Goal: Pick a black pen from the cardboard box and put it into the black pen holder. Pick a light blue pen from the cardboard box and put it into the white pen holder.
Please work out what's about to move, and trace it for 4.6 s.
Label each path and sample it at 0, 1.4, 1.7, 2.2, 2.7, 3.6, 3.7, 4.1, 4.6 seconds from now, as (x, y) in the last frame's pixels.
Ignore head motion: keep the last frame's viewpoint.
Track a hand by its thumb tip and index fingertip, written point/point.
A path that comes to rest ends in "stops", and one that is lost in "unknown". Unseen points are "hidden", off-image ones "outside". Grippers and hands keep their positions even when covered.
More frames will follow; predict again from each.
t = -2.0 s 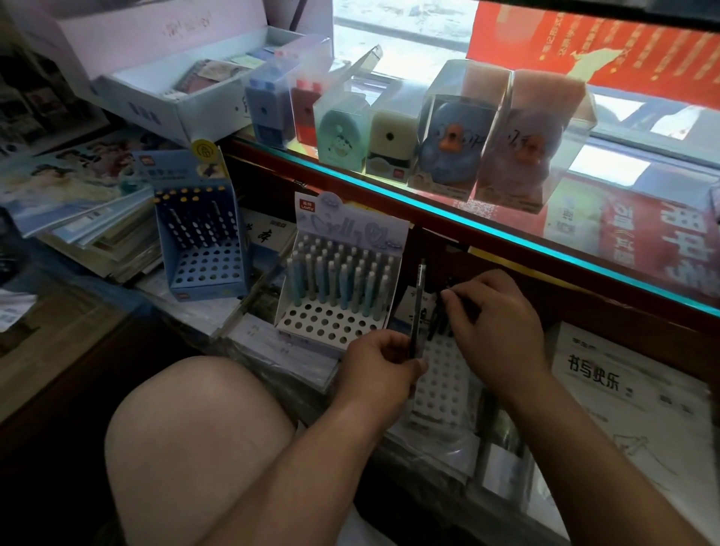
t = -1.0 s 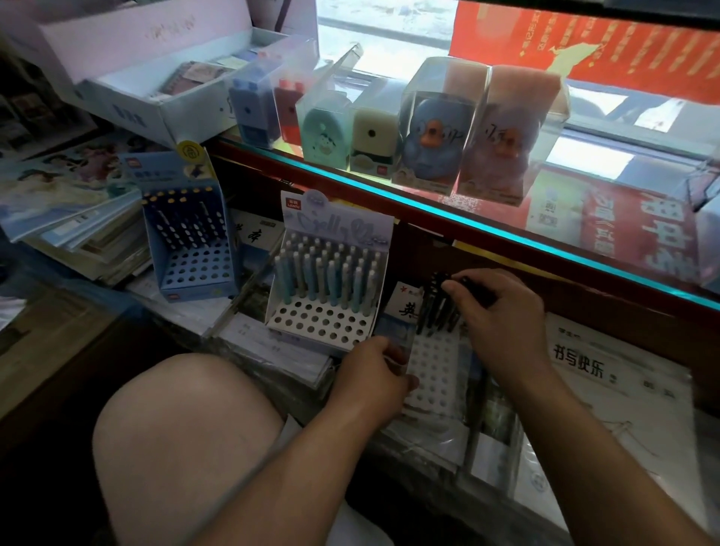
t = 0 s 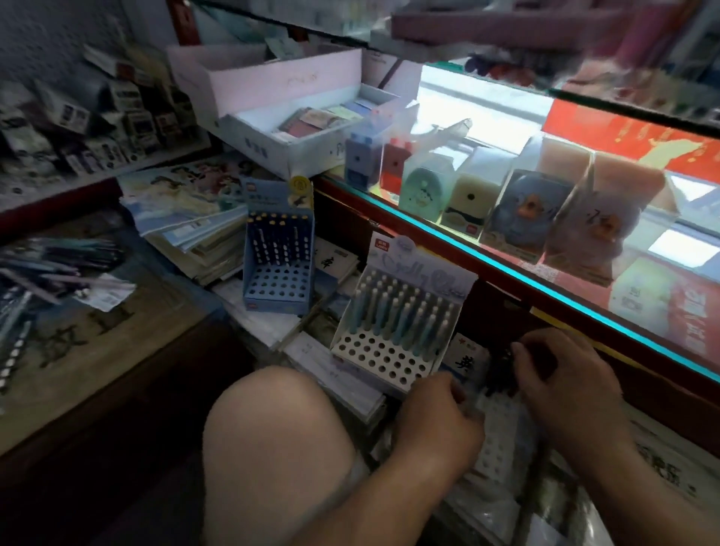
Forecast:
left hand: (478, 403)/(473, 394) outside outside outside outside outside outside outside outside
right hand: (511, 351)/(516, 345) outside outside outside outside outside outside outside outside/(2, 325)

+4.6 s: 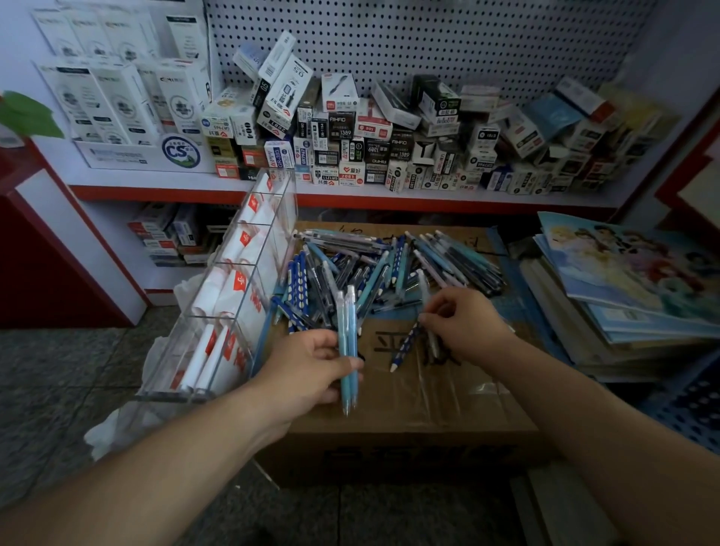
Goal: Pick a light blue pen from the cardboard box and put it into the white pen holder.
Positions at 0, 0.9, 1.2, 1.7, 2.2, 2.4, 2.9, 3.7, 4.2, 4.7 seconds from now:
light blue pen: (343, 351) (320, 370) (302, 375) (300, 374) (305, 363) (305, 353) (318, 369) (293, 385) (302, 381) (325, 369)
light blue pen: (353, 346) (327, 366) (308, 368) (306, 367) (310, 357) (311, 347) (325, 363) (301, 380) (310, 377) (334, 364)
pale grey pen: (428, 313) (336, 360) (317, 363) (314, 360) (318, 349) (319, 339) (333, 354) (309, 373) (318, 369) (342, 357)
pale grey pen: (335, 294) (335, 294) (335, 294) (326, 292) (329, 287) (325, 297) (340, 351) (316, 370) (324, 368) (355, 358)
pale grey pen: hidden hidden (323, 340) (323, 340) (323, 340) (323, 340) (323, 340) (334, 341) (397, 293) (462, 304)
left hand: (358, 365)/(359, 345) (346, 385)/(343, 359) (328, 388)/(328, 370) (324, 383)/(324, 365) (330, 372)/(328, 352) (332, 360)/(332, 341) (350, 377)/(348, 359) (328, 401)/(323, 379) (336, 395)/(330, 374) (361, 384)/(353, 360)
right hand: (420, 313)/(426, 313) (336, 365)/(341, 369) (339, 334)/(348, 345) (336, 317)/(355, 312) (341, 309)/(349, 304) (349, 333)/(350, 333) (346, 387)/(352, 382) (335, 329)/(355, 333) (401, 278)/(408, 280) (450, 287)/(453, 289)

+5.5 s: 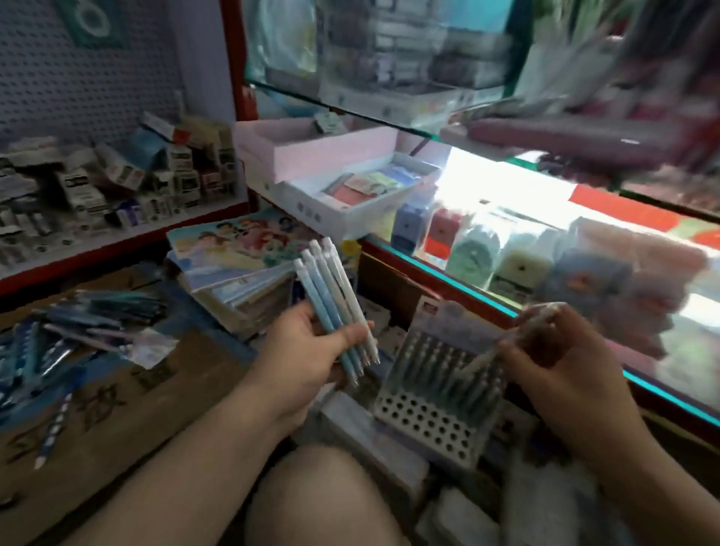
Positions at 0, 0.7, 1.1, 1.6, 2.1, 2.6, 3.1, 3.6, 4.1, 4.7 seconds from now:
light blue pen: (326, 322) (355, 361) (349, 367) (359, 369) (386, 381) (368, 374) (372, 372) (376, 372) (398, 386) (375, 382)
light blue pen: (333, 314) (363, 356) (356, 362) (367, 365) (395, 380) (376, 371) (380, 369) (385, 369) (408, 385) (386, 378)
pale grey pen: (341, 305) (370, 351) (364, 357) (375, 359) (405, 378) (385, 365) (388, 362) (392, 361) (422, 375) (446, 379)
pale grey pen: (352, 301) (378, 351) (373, 356) (383, 358) (417, 373) (442, 374) (432, 378) (427, 384) hidden hidden
pale grey pen: (509, 342) (439, 364) (426, 366) (419, 370) hidden hidden hidden hidden hidden hidden
left hand: (360, 331)/(355, 316) (384, 376)/(376, 354) (378, 382)/(371, 360) (385, 385)/(380, 361) (403, 412)/(408, 387) (390, 395)/(386, 372) (394, 391)/(391, 366) (400, 394)/(399, 371) (415, 417)/(419, 390) (400, 406)/(400, 379)
right hand: (499, 346)/(511, 338) (432, 360)/(429, 352) (425, 364)/(422, 361) (412, 358)/(422, 361) (420, 342)/(415, 342) (443, 360)/(440, 349) (436, 366)/(433, 353) (426, 363)/(430, 360) (430, 337)/(427, 334) (452, 366)/(451, 355)

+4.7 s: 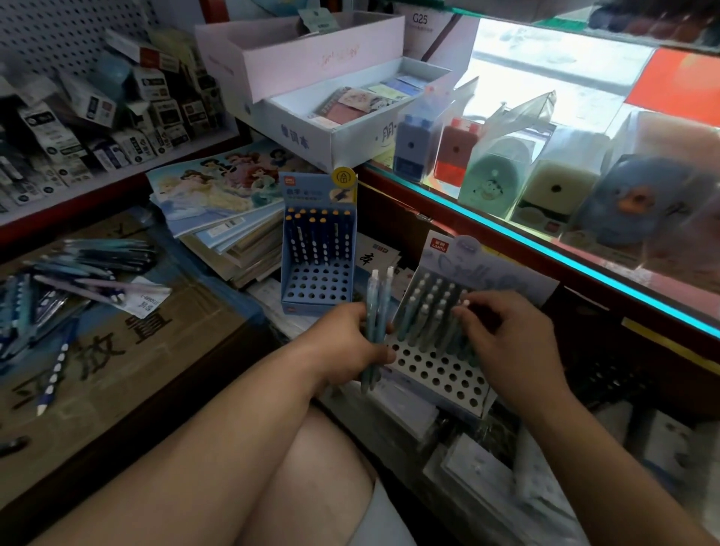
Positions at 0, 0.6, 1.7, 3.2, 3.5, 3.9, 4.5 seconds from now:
light blue pen: (369, 329) (379, 329) (403, 322) (404, 326) (457, 333) (496, 341) (477, 344)
light blue pen: (381, 324) (395, 326) (466, 331) (459, 337) hidden hidden hidden
pale grey pen: (452, 324) (442, 334) hidden hidden hidden hidden hidden
left hand: (397, 354)/(397, 325) (406, 360)/(410, 326) (417, 353)/(404, 325) (412, 354)/(408, 330) (449, 372)/(449, 346) (402, 333)/(400, 314) (397, 359)/(393, 327)
right hand: (459, 309)/(459, 298) (440, 325)/(443, 312) (474, 313)/(473, 302) (460, 330)/(459, 319) (472, 311)/(468, 304) (508, 328)/(501, 310) (485, 334)/(481, 312)

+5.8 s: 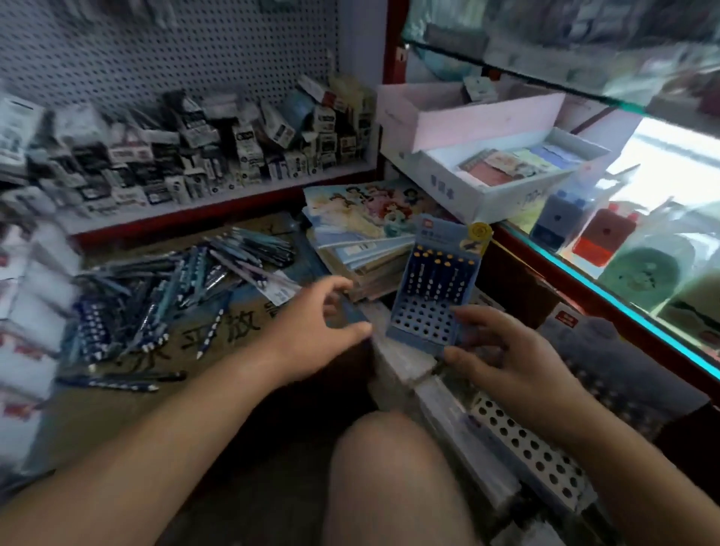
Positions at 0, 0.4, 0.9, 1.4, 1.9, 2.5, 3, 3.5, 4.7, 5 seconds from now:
pile of loose pens: (174, 290) (174, 290) (174, 290) (173, 278) (181, 298) (189, 312) (196, 307) (190, 303) stops
teal pen: hidden hidden hidden hidden hidden (191, 315) (191, 315) (191, 315) (206, 307) (209, 308)
left hand: (374, 322)/(356, 283) (189, 343)/(152, 298) (185, 288)/(153, 262) (179, 270)/(136, 250) (200, 285)/(172, 265) (169, 262)/(158, 249) (168, 258)/(156, 246) (162, 294)/(166, 288) (199, 302)/(199, 284) (202, 302)/(203, 285)
right hand: (448, 355)/(444, 308) (253, 324)/(263, 288) (250, 248)/(260, 238) (209, 259)/(226, 236) (211, 282)/(219, 253) (209, 287)/(217, 253) (236, 255)/(243, 245) (248, 268)/(258, 268) (259, 275)/(261, 270) (258, 275)/(263, 271)

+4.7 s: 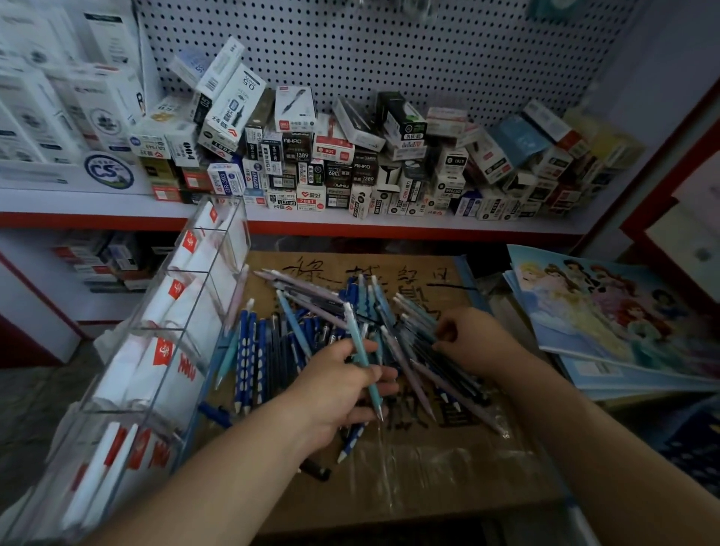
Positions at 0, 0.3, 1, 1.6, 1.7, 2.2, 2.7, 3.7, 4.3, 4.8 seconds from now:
teal pen: (363, 360) (366, 362) (380, 363) (364, 358) (365, 358) (370, 363) (364, 370) (347, 380) (328, 374) (453, 376)
teal pen: (421, 326) (424, 328) (393, 364) (374, 362) (375, 361) (381, 367) (375, 379) (359, 395) (338, 386) (478, 401)
teal pen: (417, 310) (417, 310) (417, 310) (429, 315) (431, 306) (393, 375) (387, 391) (369, 402) (348, 391) (490, 411)
pink pen: (459, 397) (459, 397) (459, 397) (459, 397) (459, 397) (466, 404) (472, 409) (384, 416) (361, 403) (522, 436)
pink pen: (408, 373) (408, 373) (408, 373) (408, 373) (408, 373) (408, 373) (408, 373) hidden (402, 355) (578, 406)
left hand: (378, 372)/(381, 346) (381, 373)/(385, 348) (396, 377)/(404, 351) (383, 373)/(379, 343) (385, 373)/(381, 345) (398, 386)/(402, 363) (392, 405)/(397, 383) (381, 427)/(383, 391) (362, 413)/(358, 381) (511, 443)/(502, 391)
right hand: (433, 342)/(438, 337) (432, 342)/(439, 339) (397, 346)/(400, 355) (435, 331)/(442, 324) (439, 324)/(446, 319) (398, 400)/(400, 394) (473, 423)/(485, 430) (397, 366)/(401, 375) (416, 386)/(422, 386) (572, 464)/(569, 451)

